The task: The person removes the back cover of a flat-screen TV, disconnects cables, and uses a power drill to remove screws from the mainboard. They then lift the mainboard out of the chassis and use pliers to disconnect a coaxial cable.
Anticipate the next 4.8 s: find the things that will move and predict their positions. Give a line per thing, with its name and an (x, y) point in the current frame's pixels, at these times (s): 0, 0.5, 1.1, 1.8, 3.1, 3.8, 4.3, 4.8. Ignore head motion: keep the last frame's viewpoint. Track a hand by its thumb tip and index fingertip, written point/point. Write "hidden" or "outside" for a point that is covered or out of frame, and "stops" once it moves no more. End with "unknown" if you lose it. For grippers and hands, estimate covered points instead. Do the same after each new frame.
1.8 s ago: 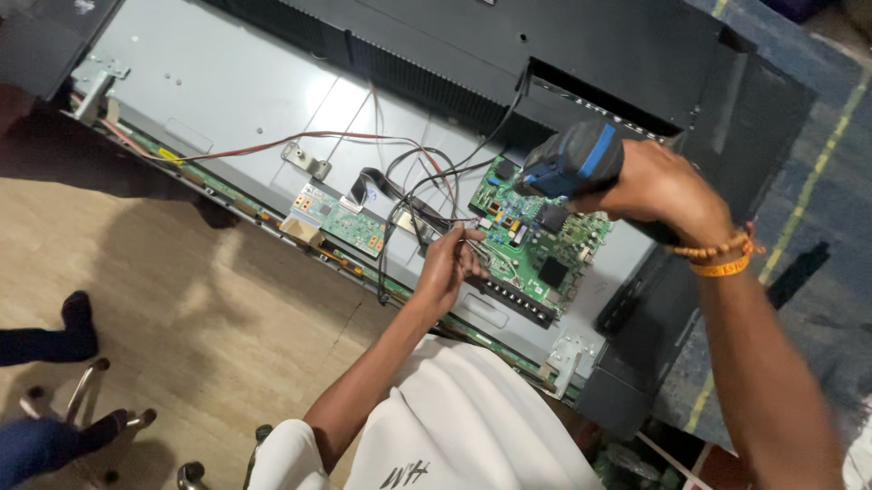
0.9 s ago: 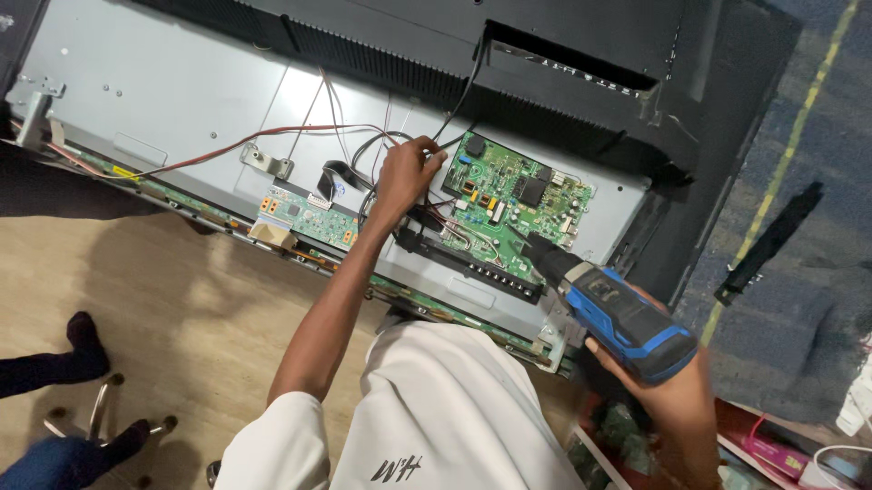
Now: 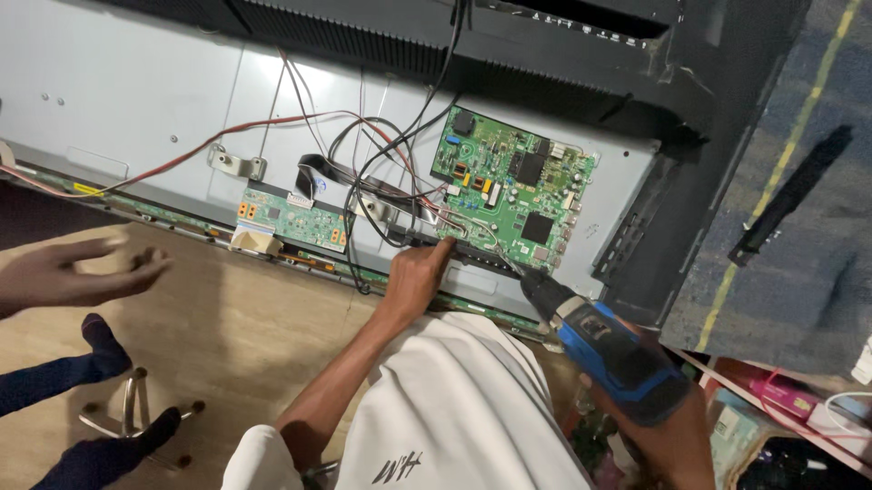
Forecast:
blue and black cordless drill: (609, 348) (644, 370) (737, 331) (712, 288) (727, 285) stops
left hand: (441, 255)/(451, 235) (446, 260)/(445, 245) (433, 266)/(432, 264) (483, 307)/(499, 286) (667, 309)/(656, 294) (434, 161)/(431, 157) (435, 143)/(432, 144) (442, 141)/(442, 140)
right hand: (587, 379)/(619, 323) (618, 392)/(650, 352) (731, 346)/(771, 340) (735, 315)/(741, 281) (687, 335)/(684, 327) (730, 235)/(731, 231) (568, 223)/(577, 209) (572, 224)/(578, 213)

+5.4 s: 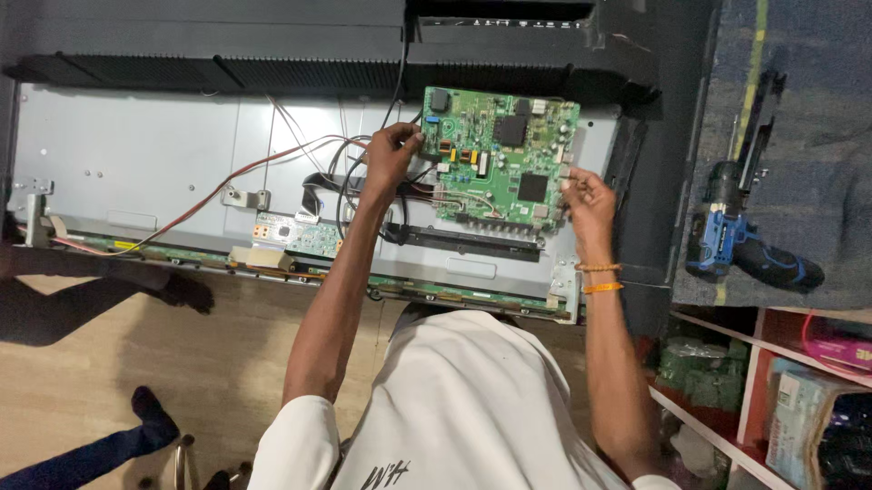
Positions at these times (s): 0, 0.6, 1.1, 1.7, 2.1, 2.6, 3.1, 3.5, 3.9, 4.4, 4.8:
green TV mainboard: (499, 155) (474, 190) (466, 249) (468, 249) (466, 246) (474, 244) (474, 245) (476, 246) (472, 245) (471, 247) (483, 244)
left hand: (421, 136)/(423, 135) (341, 183)/(378, 177) (324, 240)/(378, 215) (340, 253)/(381, 238) (382, 257)/(392, 259) (393, 259)/(399, 254) (400, 258)/(404, 258) (401, 257)/(405, 262) (399, 258)/(403, 262) (396, 260)/(402, 257) (404, 258)/(409, 255)
right hand: (562, 184)/(565, 172) (559, 216)/(566, 206) (543, 269)/(541, 268) (537, 274)/(538, 264) (539, 263)/(538, 251) (405, 252)/(407, 239) (403, 251)/(414, 245) (409, 253)/(411, 245) (417, 256)/(414, 249) (410, 256)/(404, 245) (403, 275)/(402, 251)

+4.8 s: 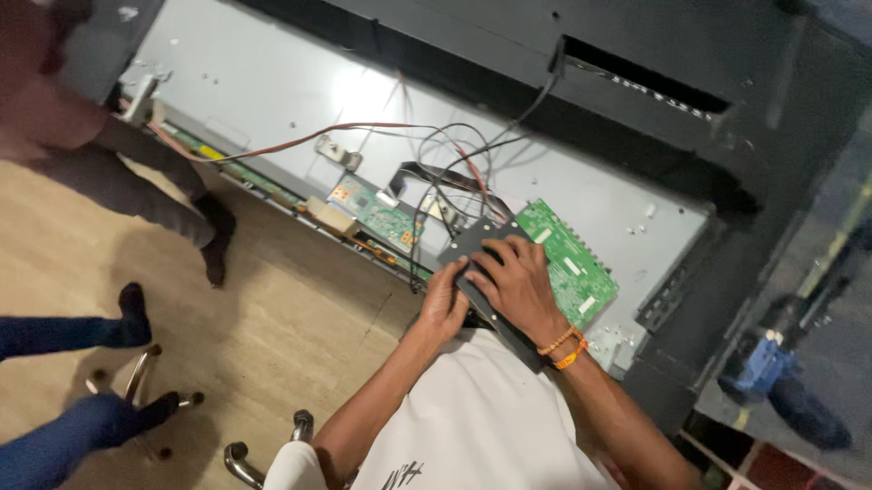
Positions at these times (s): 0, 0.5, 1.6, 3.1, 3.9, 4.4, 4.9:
green TV mainboard: (531, 280) (536, 282) (532, 215) (575, 159) (572, 169) stops
left hand: (461, 261)/(466, 260) (461, 260)/(475, 260) (462, 184)/(469, 174) (515, 159)/(523, 146) (510, 163)/(519, 152) stops
right hand: (467, 276)/(476, 254) (460, 217)/(474, 270) (563, 230)/(555, 207) (642, 280)/(656, 273) (600, 302)/(604, 294) stops

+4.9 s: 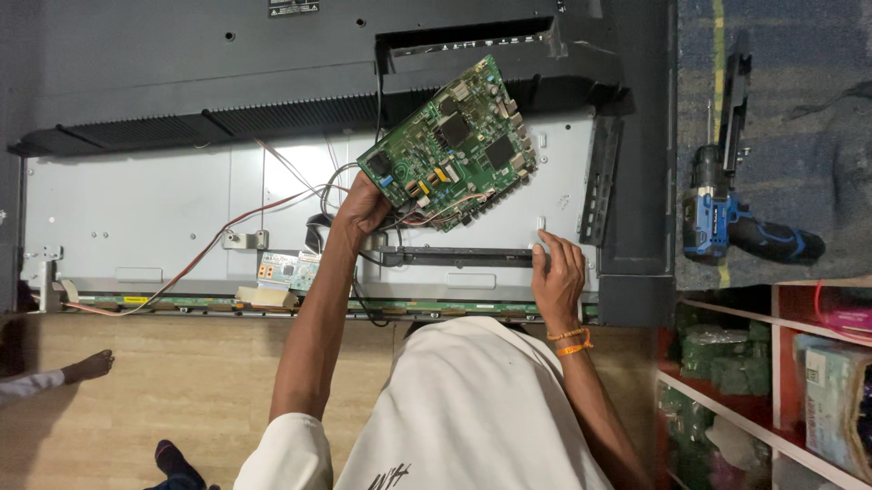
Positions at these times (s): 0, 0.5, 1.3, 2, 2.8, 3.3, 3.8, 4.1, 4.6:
right hand: (536, 245)/(540, 234) (538, 245)/(540, 234) (538, 244)/(539, 235) (538, 243)/(538, 235) (537, 245)/(537, 236) (551, 179)/(546, 167) (548, 168)/(548, 157) (561, 187)/(563, 175) (546, 172)/(545, 158)

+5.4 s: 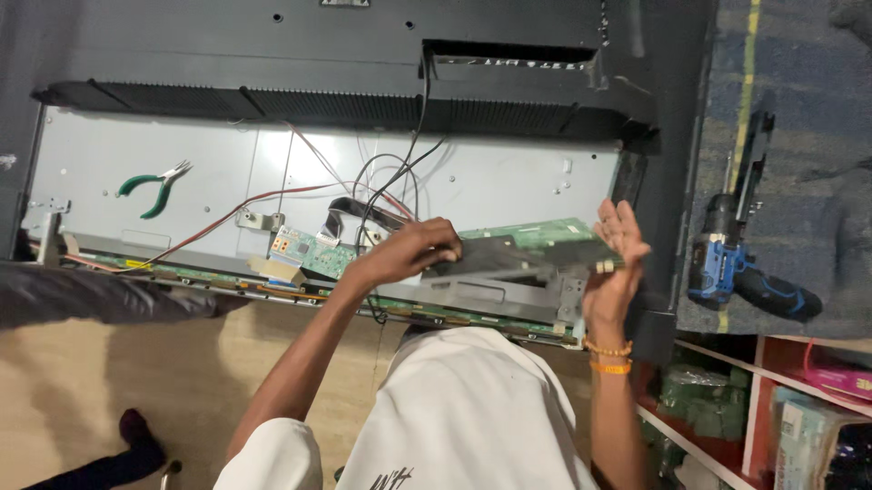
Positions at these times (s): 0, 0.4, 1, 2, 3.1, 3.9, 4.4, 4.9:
green-handled pliers: (158, 185) (158, 185) (158, 185) (281, 177) (510, 231) (442, 258) (457, 289) (458, 289)
left hand: (456, 259)/(455, 254) (449, 295)/(461, 283) (424, 246)/(427, 237) (260, 156)/(279, 169) (509, 235)/(496, 222) (441, 271)/(430, 255) (456, 302)/(452, 281) (457, 300)/(452, 282)
right hand: (639, 247)/(621, 205) (688, 262)/(628, 213) (664, 248)/(619, 222) (682, 264)/(638, 227) (682, 254)/(626, 221) (640, 275)/(637, 268) (623, 273)/(619, 267) (620, 276)/(616, 271)

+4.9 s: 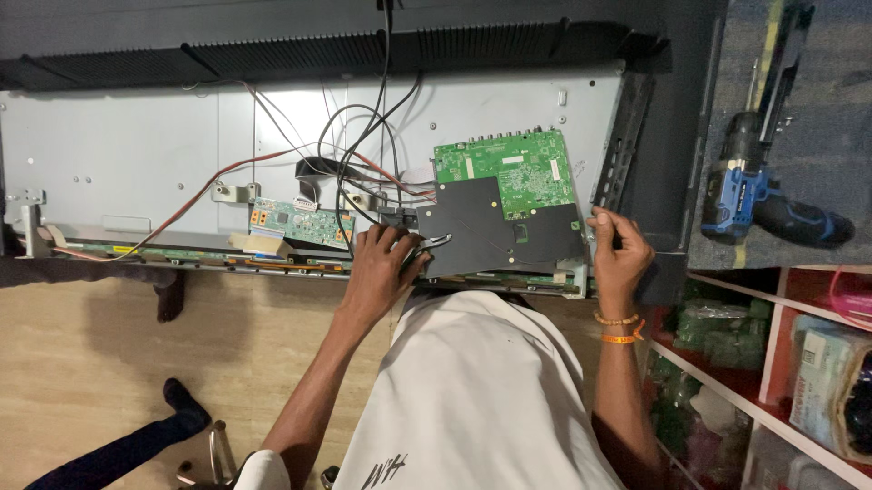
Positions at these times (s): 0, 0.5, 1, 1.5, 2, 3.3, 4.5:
blue and black cordless drill: (744, 195) (744, 195) (744, 195) (744, 195) (751, 189) (528, 239) (518, 232)
green TV mainboard: (500, 203) (503, 200) (508, 194) (482, 98) (461, 81) (471, 73) (471, 74)
green-handled pliers: (421, 246) (423, 243) (422, 228) (371, 149) (365, 148) stops
left hand: (427, 258)/(419, 240) (433, 250)/(420, 241) (430, 232)/(418, 228) (389, 126)/(391, 142) (376, 119)/(377, 132) (381, 112)/(384, 127) (382, 111)/(382, 130)
right hand: (600, 214)/(597, 208) (597, 215)/(593, 211) (619, 237)/(600, 187) outside (743, 216)/(796, 164) (493, 269)/(501, 257) (478, 256)/(489, 247)

